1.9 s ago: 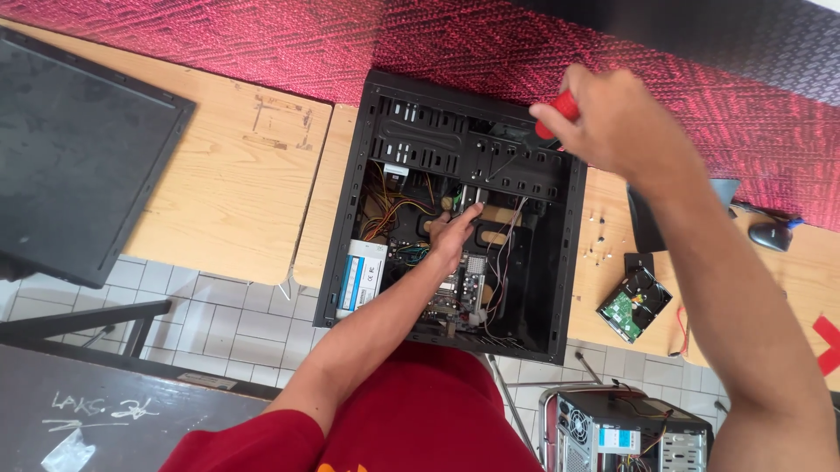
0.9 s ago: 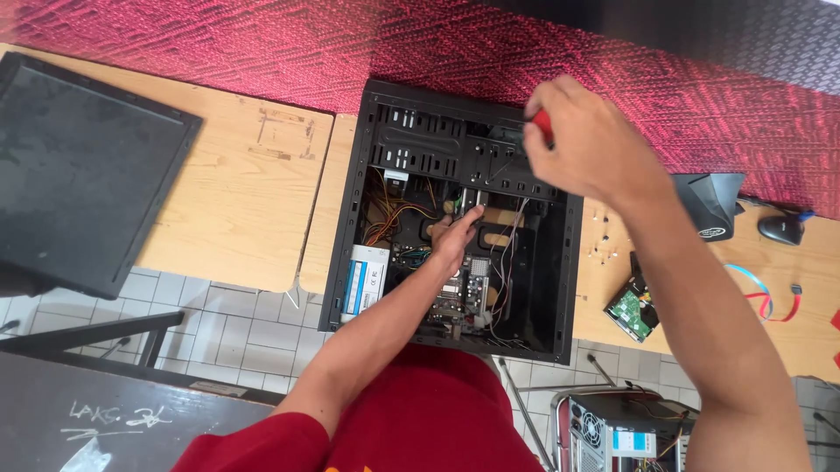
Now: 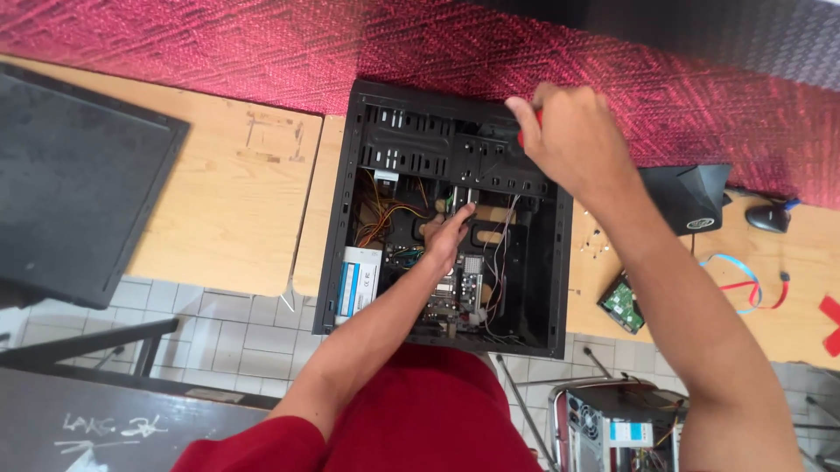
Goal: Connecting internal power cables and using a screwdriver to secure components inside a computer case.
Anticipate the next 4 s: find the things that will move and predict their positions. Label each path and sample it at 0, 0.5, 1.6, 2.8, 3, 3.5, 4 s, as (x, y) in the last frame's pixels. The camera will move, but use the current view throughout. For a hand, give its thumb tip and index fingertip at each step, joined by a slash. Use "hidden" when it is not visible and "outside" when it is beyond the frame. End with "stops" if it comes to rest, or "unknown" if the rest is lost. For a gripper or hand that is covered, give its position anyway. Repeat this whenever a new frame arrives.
red-handled screwdriver: (524, 135) (519, 128) (536, 101) (541, 119) (539, 128) stops
right hand: (509, 99)/(537, 128) (509, 127)/(500, 108) (521, 93)/(533, 79) (537, 93)/(545, 110) (534, 88)/(535, 98) (535, 117)/(525, 99) (522, 109)/(535, 109)

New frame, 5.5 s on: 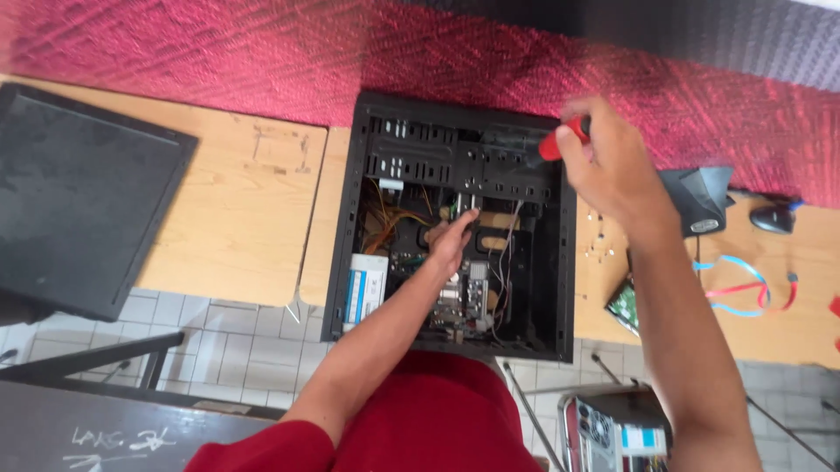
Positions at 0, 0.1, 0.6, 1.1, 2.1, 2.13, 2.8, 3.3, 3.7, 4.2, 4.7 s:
red-handled screwdriver: (551, 147) (546, 148) (697, 260) (646, 265) (651, 247) (656, 248) (525, 256) (500, 280) (503, 297) stops
left hand: (481, 208)/(452, 222) (482, 208)/(453, 222) (484, 203)/(450, 219) (481, 205)/(450, 216) (480, 210)/(451, 220) (476, 215)/(449, 222) (499, 269)/(500, 259) (463, 217)/(468, 217) (461, 225)/(467, 218) stops
right hand: (559, 125)/(564, 109) (548, 132)/(541, 103) (691, 273)/(697, 273) (630, 256)/(625, 258) (625, 247)/(634, 248) (625, 245)/(635, 246) (489, 267)/(507, 274) (504, 295)/(499, 265) (505, 320)/(505, 290) stops

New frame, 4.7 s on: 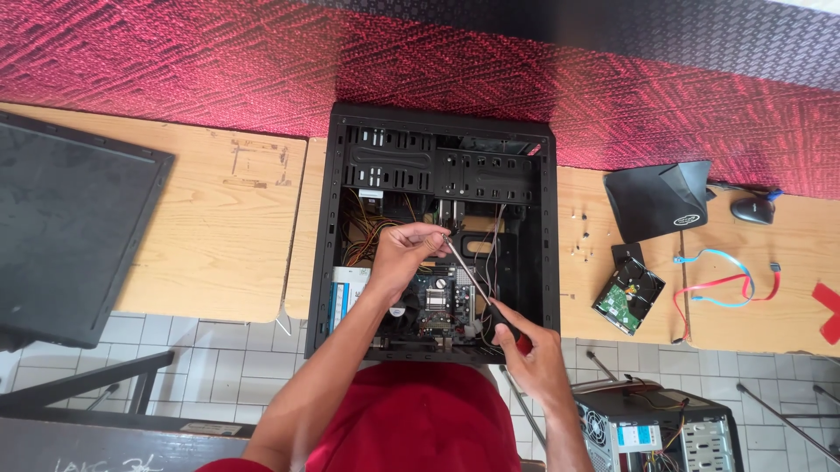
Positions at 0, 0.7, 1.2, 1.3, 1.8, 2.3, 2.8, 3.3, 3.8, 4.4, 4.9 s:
red-handled screwdriver: (493, 307) (488, 332) (529, 284) (542, 274) (574, 237) (578, 203) (575, 200) (561, 208) (559, 187) (543, 128) (498, 99)
small metal screw: (446, 237) (429, 259) (436, 239) (446, 235) (493, 194) (485, 162) (485, 159) (473, 168) (470, 163) hidden hidden
left hand: (444, 236)/(450, 232) (424, 250)/(432, 255) (434, 240)/(438, 236) (441, 238)/(447, 232) (487, 239)/(485, 211) (472, 224)/(461, 145) (462, 221)/(467, 145) (462, 224)/(476, 142) (464, 220)/(474, 141) (462, 218)/(475, 140) (456, 219)/(476, 150)
right hand: (497, 329)/(497, 300) (513, 329)/(495, 331) (570, 317)/(578, 292) (594, 288)/(595, 283) (632, 243)/(611, 247) (639, 209)/(631, 213) (638, 206)/(628, 209) (616, 213)/(613, 216) (611, 184)/(615, 188) (539, 125)/(562, 102) (484, 102)/(496, 91)

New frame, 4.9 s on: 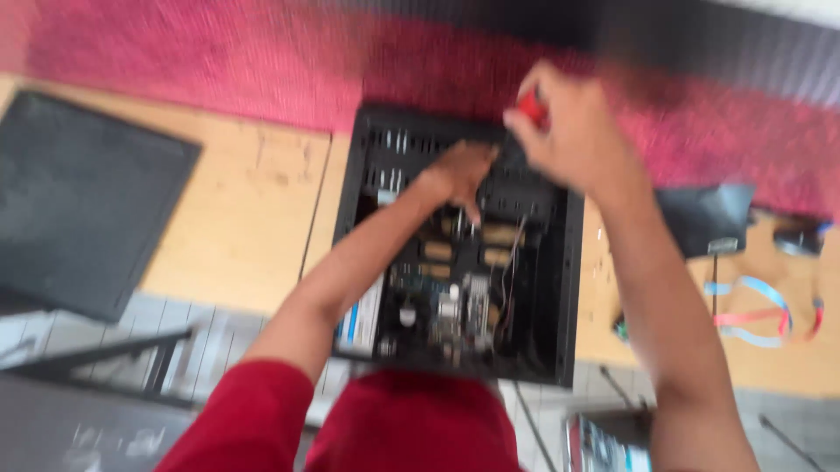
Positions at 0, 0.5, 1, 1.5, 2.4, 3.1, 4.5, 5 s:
red-handled screwdriver: (525, 113) (512, 89) (513, 71) (525, 109) (539, 124) (517, 111) (542, 131) (517, 125)
left hand: (473, 227)/(500, 157) (480, 247)/(474, 240) (476, 273)/(477, 272) (479, 252)/(482, 250) (477, 233)/(477, 238) (480, 233)/(480, 230) stops
right hand: (510, 115)/(524, 104) (484, 78)/(494, 82) (510, 71)/(494, 68) (513, 87)/(495, 74) (518, 124)/(527, 118) (498, 115)/(496, 89) (536, 105)/(585, 131) (496, 121)/(483, 105)

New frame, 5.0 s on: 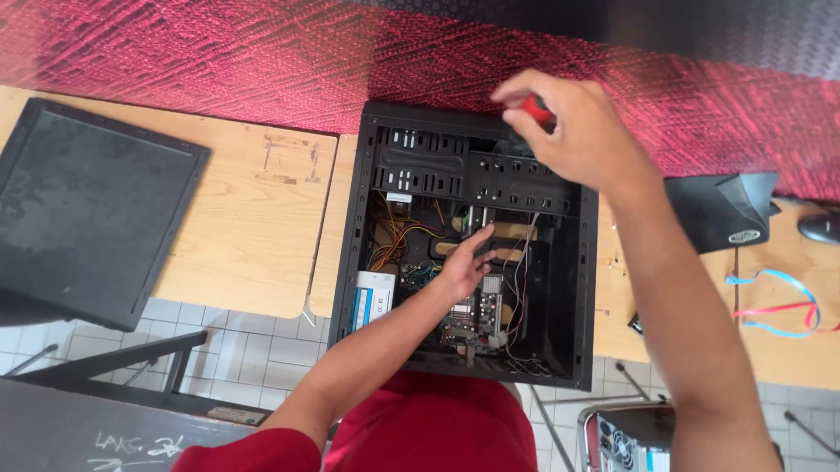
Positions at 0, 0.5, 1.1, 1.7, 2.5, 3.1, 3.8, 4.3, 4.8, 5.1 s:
red-handled screwdriver: (530, 118) (549, 103) (532, 115) (539, 108) (547, 102) (548, 107) (545, 98) (543, 141) (619, 172) (598, 237)
right hand: (508, 115)/(494, 100) (544, 61)/(564, 77) (543, 52)/(541, 64) (516, 92)/(523, 85) (552, 86)/(544, 60) (525, 87)/(543, 89) (525, 93)/(537, 69) (535, 162)/(532, 141) (670, 164)/(672, 170) (655, 242)/(645, 239)

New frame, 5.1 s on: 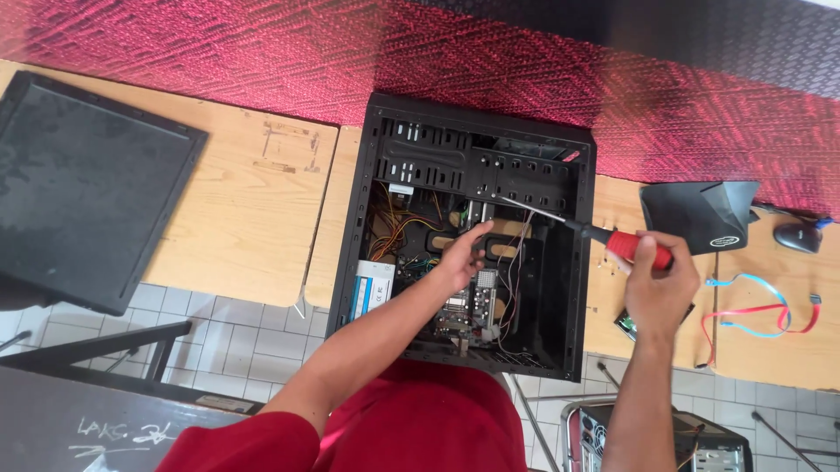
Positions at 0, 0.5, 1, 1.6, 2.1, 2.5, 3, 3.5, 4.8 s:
red-handled screwdriver: (596, 233) (591, 227) (545, 163) (533, 144) (528, 156) (528, 138) (549, 165) (556, 161) (556, 172)
right hand: (650, 240)/(641, 237) (634, 230)/(631, 228) (553, 182)/(539, 165) (503, 132)/(529, 141) (513, 172)/(508, 144) (511, 136)/(512, 125) (553, 146)/(561, 151) (563, 124)/(587, 135) (562, 149)/(546, 131)

